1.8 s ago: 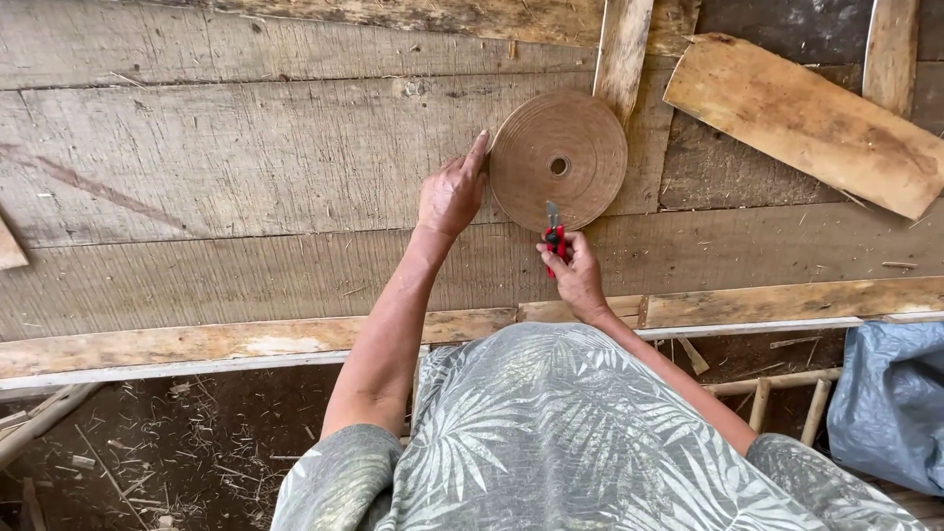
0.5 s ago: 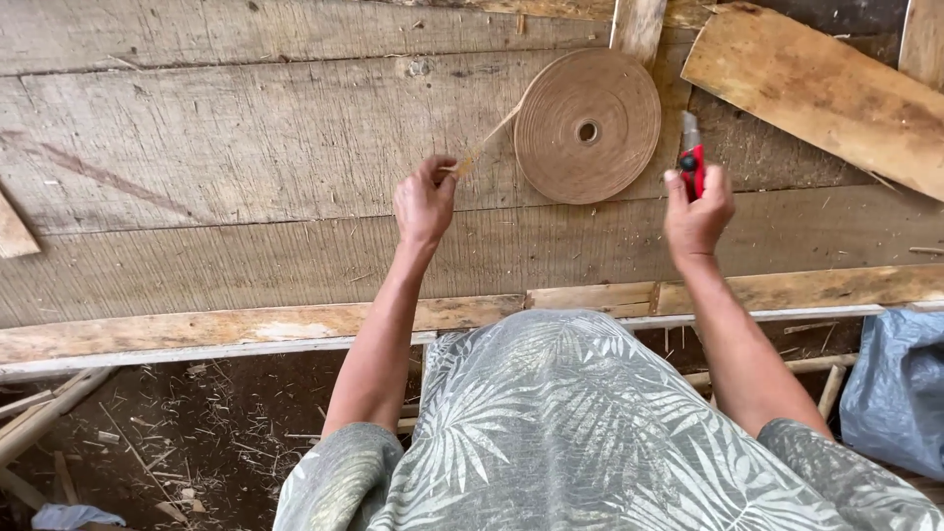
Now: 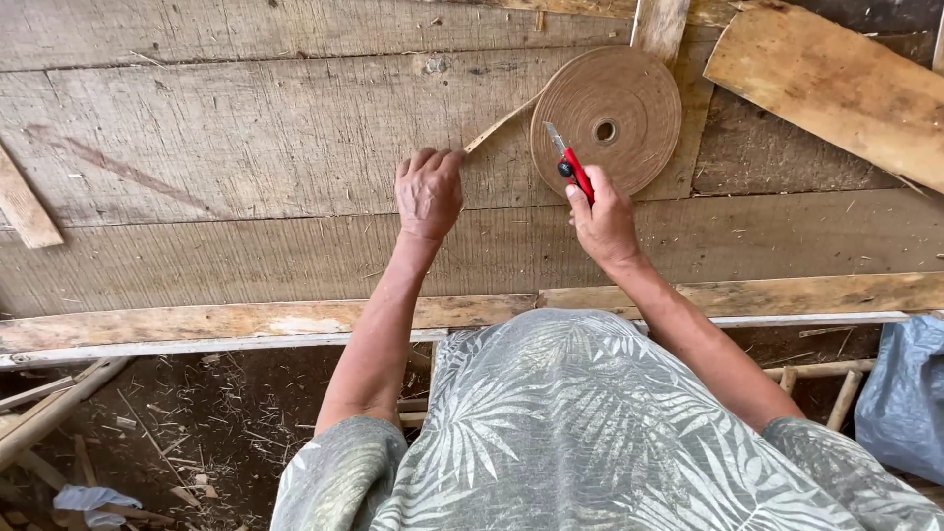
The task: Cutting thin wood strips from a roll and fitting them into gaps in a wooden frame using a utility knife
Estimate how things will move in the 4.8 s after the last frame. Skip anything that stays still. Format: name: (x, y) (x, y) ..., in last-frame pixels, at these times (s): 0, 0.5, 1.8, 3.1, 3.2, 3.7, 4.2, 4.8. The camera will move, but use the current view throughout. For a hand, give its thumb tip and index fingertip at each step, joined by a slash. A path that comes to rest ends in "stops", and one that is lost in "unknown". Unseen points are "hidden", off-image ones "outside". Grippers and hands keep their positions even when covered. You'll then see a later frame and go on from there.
roll of thin brown strip: (606, 127) (606, 127) (606, 127) (606, 127) (606, 127) (606, 127) (641, 91) (641, 96)
red utility knife: (572, 167) (569, 177) (522, 143) (583, 163) (589, 166) (603, 162) (738, 131) (568, 167)
left hand: (455, 165)/(461, 155) (489, 145)/(489, 142) (484, 122)/(479, 125) (533, 122)/(521, 116) (558, 125)/(538, 120) (533, 130)/(529, 128) (507, 166)/(505, 166) (502, 166)/(498, 167)
right hand: (572, 187)/(577, 174) (552, 201)/(576, 180) (536, 178)/(537, 141) (577, 183)/(584, 156) (582, 186)/(589, 163) (572, 190)/(603, 167) (689, 150)/(719, 152) (566, 193)/(566, 163)

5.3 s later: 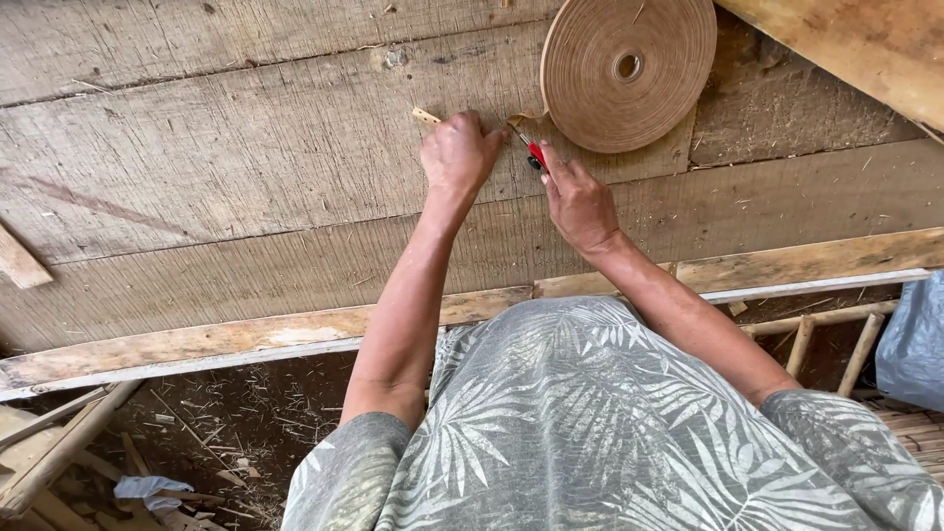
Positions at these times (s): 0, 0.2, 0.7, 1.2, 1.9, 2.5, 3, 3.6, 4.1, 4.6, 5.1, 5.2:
red utility knife: (535, 153) (535, 153) (538, 149) (554, 166) (598, 185) (604, 193) (604, 193) (604, 193) (604, 193) hidden hidden hidden
short perforated strip: (428, 117) (426, 115) (424, 122) (426, 117) (447, 122) (447, 122) (457, 102) (174, 386) (97, 403) outside outside outside
short perforated strip: hidden hidden hidden hidden (489, 141) (407, 276) (372, 309) (202, 318) (77, 340) outside outside outside
left hand: (502, 135)/(485, 143) (506, 133)/(491, 139) (485, 123)/(489, 127) (488, 133)/(485, 134) (467, 165)/(466, 164) (412, 295)/(388, 276) (388, 340)/(387, 330) (185, 359)/(205, 351) (89, 422)/(101, 412) outside outside outside
right hand: (548, 177)/(542, 144) (548, 177)/(543, 142) (554, 171)/(549, 138) (569, 188)/(563, 157) (612, 201)/(621, 171) (466, 123)/(463, 91) (445, 86)/(442, 72) (177, 403)/(161, 403) (83, 411)/(58, 403) outside outside outside

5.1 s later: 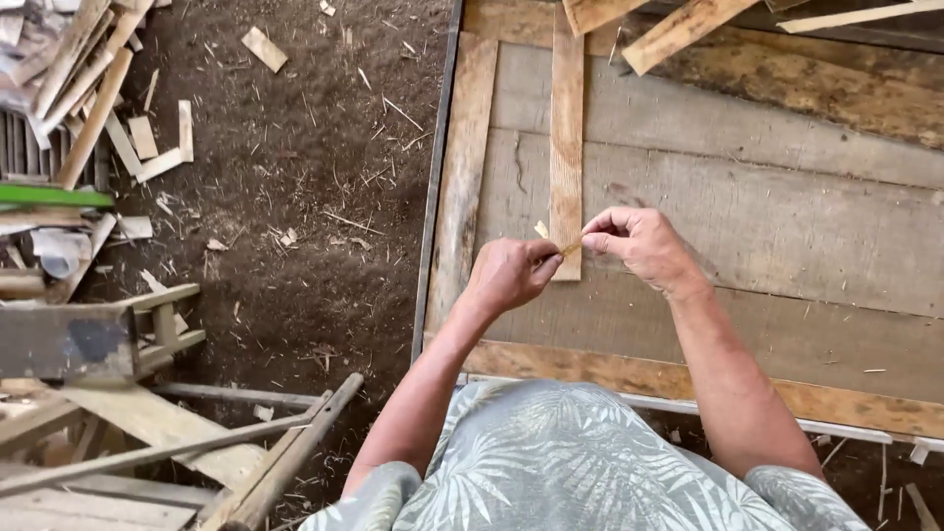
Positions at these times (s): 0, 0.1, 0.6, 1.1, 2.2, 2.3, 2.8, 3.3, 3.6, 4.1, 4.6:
short perforated strip: (572, 245) (567, 215) outside outside outside outside outside outside outside hidden hidden
short perforated strip: (541, 230) (530, 206) (530, 224) stops
left hand: (557, 256)/(556, 254) (546, 233)/(543, 232) (513, 220)/(526, 178) outside outside outside outside (526, 196)/(517, 181) (520, 197)/(515, 202) (518, 191)/(513, 177) (532, 221)/(524, 207)
right hand: (581, 237)/(582, 227) (582, 207)/(582, 198) outside outside outside outside outside outside outside (664, 32)/(654, 28) (647, 86)/(643, 80)

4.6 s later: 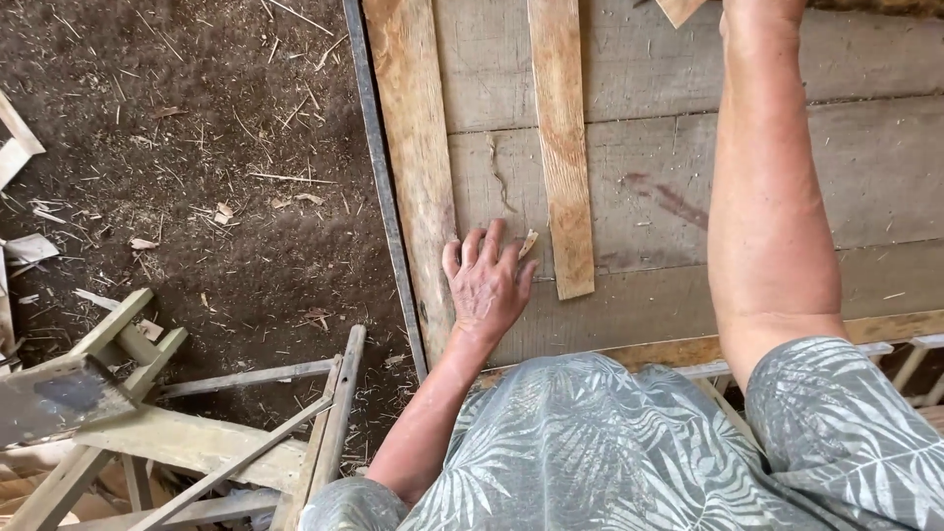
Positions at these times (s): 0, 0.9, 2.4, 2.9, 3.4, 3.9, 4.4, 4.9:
short perforated strip: (527, 245) (495, 169) outside outside outside outside outside outside
left hand: (530, 261)/(517, 247) (509, 187)/(490, 170) outside outside outside outside outside outside
right hand: (669, 23)/(664, 17) outside outside outside outside outside outside (793, 13)/(807, 3)

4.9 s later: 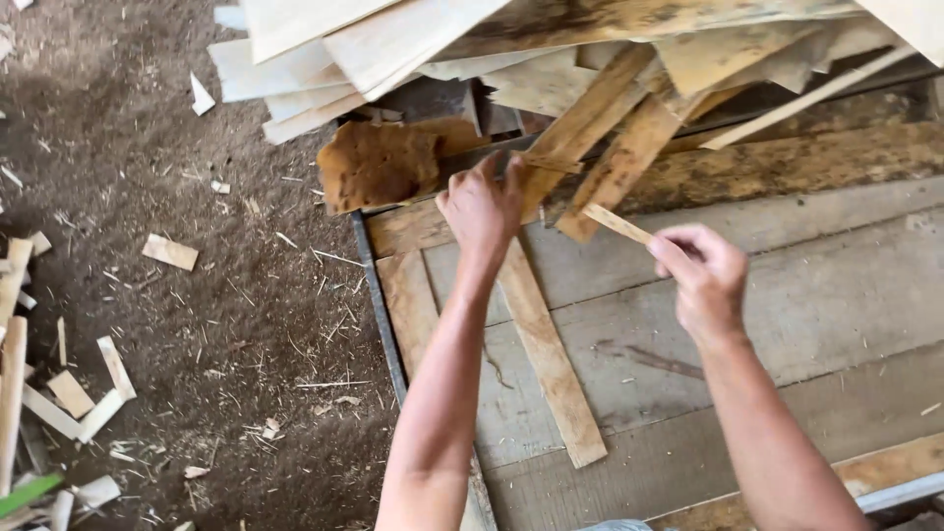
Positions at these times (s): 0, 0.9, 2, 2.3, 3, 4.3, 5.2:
short perforated strip: (549, 164) (677, 461) outside outside outside outside outside
short perforated strip: (617, 224) (835, 503) outside outside outside outside outside
left hand: (514, 162)/(500, 159) (659, 481)/(658, 478) outside outside outside outside outside
right hand: (646, 240)/(654, 233) (861, 528)/(857, 528) outside outside outside outside outside

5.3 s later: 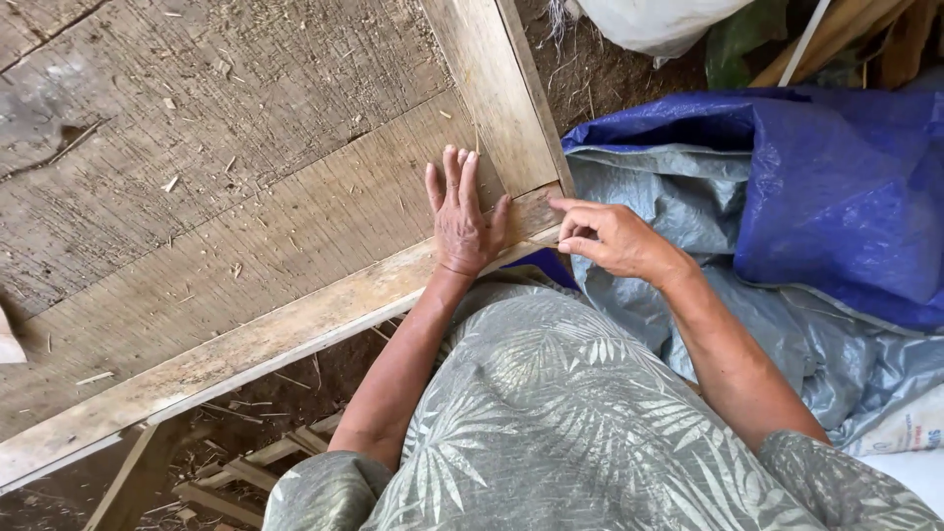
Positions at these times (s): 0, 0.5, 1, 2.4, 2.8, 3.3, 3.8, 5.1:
short perforated strip: (476, 130) (459, 117) (451, 92) (480, 92) (481, 92) (485, 103) (481, 101) (501, 5)
short perforated strip: (541, 243) hidden hidden (546, 186) (549, 174) stops
left hand: (512, 195)/(472, 153) (507, 184)/(467, 151) (508, 175)/(466, 143) (543, 193)/(488, 138) (543, 189)/(489, 137) (541, 193)/(488, 137) (539, 193)/(487, 136) (480, 48)/(468, 35)
right hand: (558, 245)/(561, 238) (579, 208)/(584, 201) (555, 192)/(566, 188) (545, 169)/(551, 144) (556, 224)/(541, 193) (561, 210)/(546, 179) (547, 233)/(544, 192) outside

